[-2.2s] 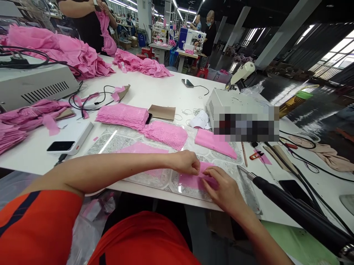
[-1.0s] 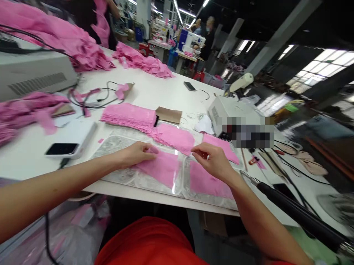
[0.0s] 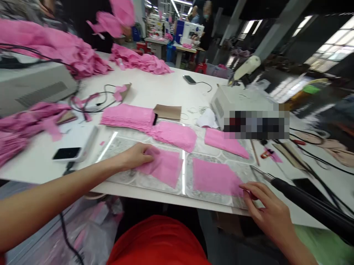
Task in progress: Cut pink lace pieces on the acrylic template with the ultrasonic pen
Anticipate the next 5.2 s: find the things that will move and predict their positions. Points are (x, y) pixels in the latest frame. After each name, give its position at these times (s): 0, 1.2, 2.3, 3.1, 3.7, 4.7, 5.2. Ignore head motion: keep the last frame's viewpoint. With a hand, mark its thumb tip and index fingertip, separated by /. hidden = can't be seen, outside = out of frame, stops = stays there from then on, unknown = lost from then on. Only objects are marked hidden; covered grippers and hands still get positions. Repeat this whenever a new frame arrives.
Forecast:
pink lace piece: (163, 165) (154, 163) (153, 164) (151, 163) (151, 151) stops
left hand: (153, 161)/(157, 156) (138, 158)/(149, 150) (135, 154)/(146, 148) (128, 153)/(139, 147) (183, 179)/(189, 177) (192, 183)/(207, 175) (192, 183)/(208, 176)
right hand: (243, 191)/(237, 186) (180, 151)/(179, 155) (178, 177)/(176, 181) (173, 181)/(168, 184) (233, 177)/(226, 174) (250, 189)/(247, 181) (253, 186)/(253, 192)

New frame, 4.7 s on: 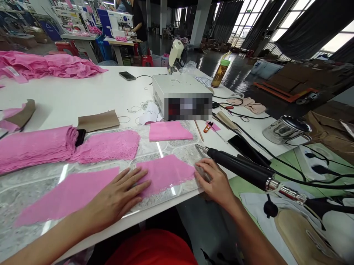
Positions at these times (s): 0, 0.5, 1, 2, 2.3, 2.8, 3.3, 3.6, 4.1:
pink lace piece: (163, 173) (164, 173) (163, 173) (171, 169) stops
black ultrasonic cutting pen: (238, 166) (238, 166) (238, 166) (238, 166) (240, 163) (284, 182) (281, 182) stops
left hand: (139, 198)/(152, 181) (140, 197)/(153, 182) (140, 198)/(154, 183) (173, 184)/(184, 174) (175, 185)/(187, 176) (176, 186)/(188, 177) (177, 186)/(187, 177) (176, 186)/(187, 177) (176, 187)/(187, 175)
right hand: (197, 172)/(194, 166) (198, 168)/(199, 174) (196, 168)/(200, 174) (216, 167)/(229, 156) (223, 157)/(237, 148) (268, 174)/(261, 164) (262, 176)/(255, 167) (258, 174)/(253, 169) (263, 173)/(256, 165)

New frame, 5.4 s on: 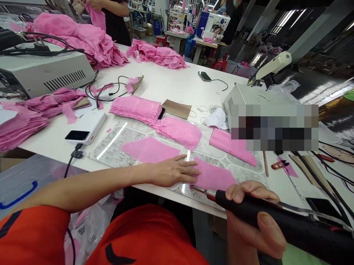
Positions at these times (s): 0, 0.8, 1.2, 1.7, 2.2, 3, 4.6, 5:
black ultrasonic cutting pen: (282, 221) (259, 212) (240, 199) (237, 193) (233, 191) (231, 189) (202, 178) (153, 151)
left hand: (183, 178)/(196, 184) (162, 169)/(174, 168) (154, 179)/(167, 170) (154, 179)/(167, 169) (154, 179)/(166, 169) (152, 174)/(165, 166) (122, 150)/(143, 153) (122, 149)/(139, 154)
right hand: (261, 214)/(253, 197) (256, 213)/(250, 195) (225, 194)/(220, 179) (223, 187)/(217, 173) (218, 185)/(213, 171) (215, 183)/(211, 171) (204, 173)/(202, 163) (145, 147)/(143, 139)

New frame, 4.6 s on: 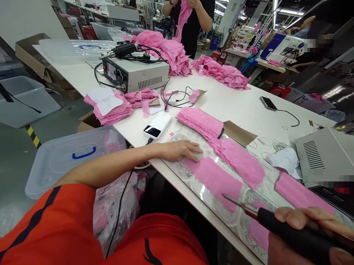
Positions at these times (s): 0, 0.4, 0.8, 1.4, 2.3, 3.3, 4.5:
black ultrasonic cutting pen: (310, 243) (265, 187) (247, 177) (243, 175) (244, 171) (276, 167) (280, 169)
left hand: (181, 153)/(198, 164) (181, 152)/(197, 164) (182, 153)/(194, 165) (183, 154)/(192, 166) (179, 151)/(193, 162) (190, 162)/(197, 161) (203, 165)/(208, 167)
right hand: (316, 239)/(313, 223) (244, 173)/(243, 164) (229, 166)/(229, 159) (224, 165)/(224, 161) (225, 159)/(226, 158) (257, 153)/(260, 150) (261, 153)/(262, 151)

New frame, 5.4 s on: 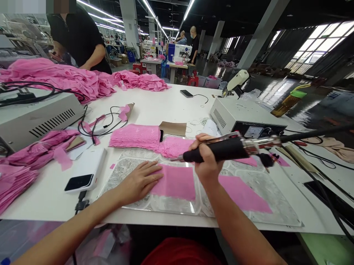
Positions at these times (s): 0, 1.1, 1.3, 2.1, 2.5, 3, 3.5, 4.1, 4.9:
black ultrasonic cutting pen: (217, 151) (247, 158) (247, 158) (245, 159) (245, 159) (256, 166) (253, 165) (257, 167) (250, 164)
left hand: (156, 181)/(164, 176) (158, 180)/(165, 172) (158, 180)/(165, 172) (158, 180)/(165, 173) (157, 180)/(164, 172) (182, 215)/(189, 202) (182, 215)/(191, 202) (183, 217)/(192, 204) (161, 193)/(171, 181)
right hand: (201, 145)/(201, 141) (231, 152)/(230, 150) (231, 153)/(230, 150) (228, 153)/(228, 151) (227, 153)/(227, 152) (237, 165)/(234, 161) (233, 164)/(232, 160) (240, 168)/(234, 165) (232, 160)/(230, 155)

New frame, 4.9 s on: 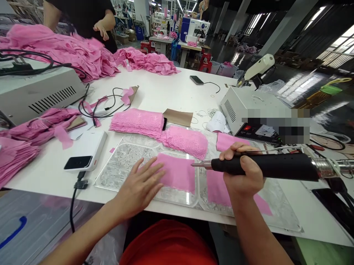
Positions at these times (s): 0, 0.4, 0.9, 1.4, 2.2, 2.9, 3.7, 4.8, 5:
black ultrasonic cutting pen: (263, 166) (233, 154) (229, 151) (212, 148) (191, 147) (187, 147) (184, 152) (295, 170) (285, 166)
left hand: (158, 183)/(169, 172) (150, 180)/(159, 171) (152, 179)/(159, 172) (151, 180)/(157, 173) (140, 187)/(146, 178) (140, 188)/(145, 178) (135, 193)/(140, 182) (213, 206)/(216, 196) (214, 208)/(218, 196)
right hand: (241, 159)/(240, 153) (215, 148)/(216, 146) (212, 145)/(212, 142) (197, 144)/(197, 140) (177, 143)/(177, 140) (174, 144)/(174, 141) (169, 148)/(170, 145) (272, 161)/(271, 156) (264, 158)/(263, 153)

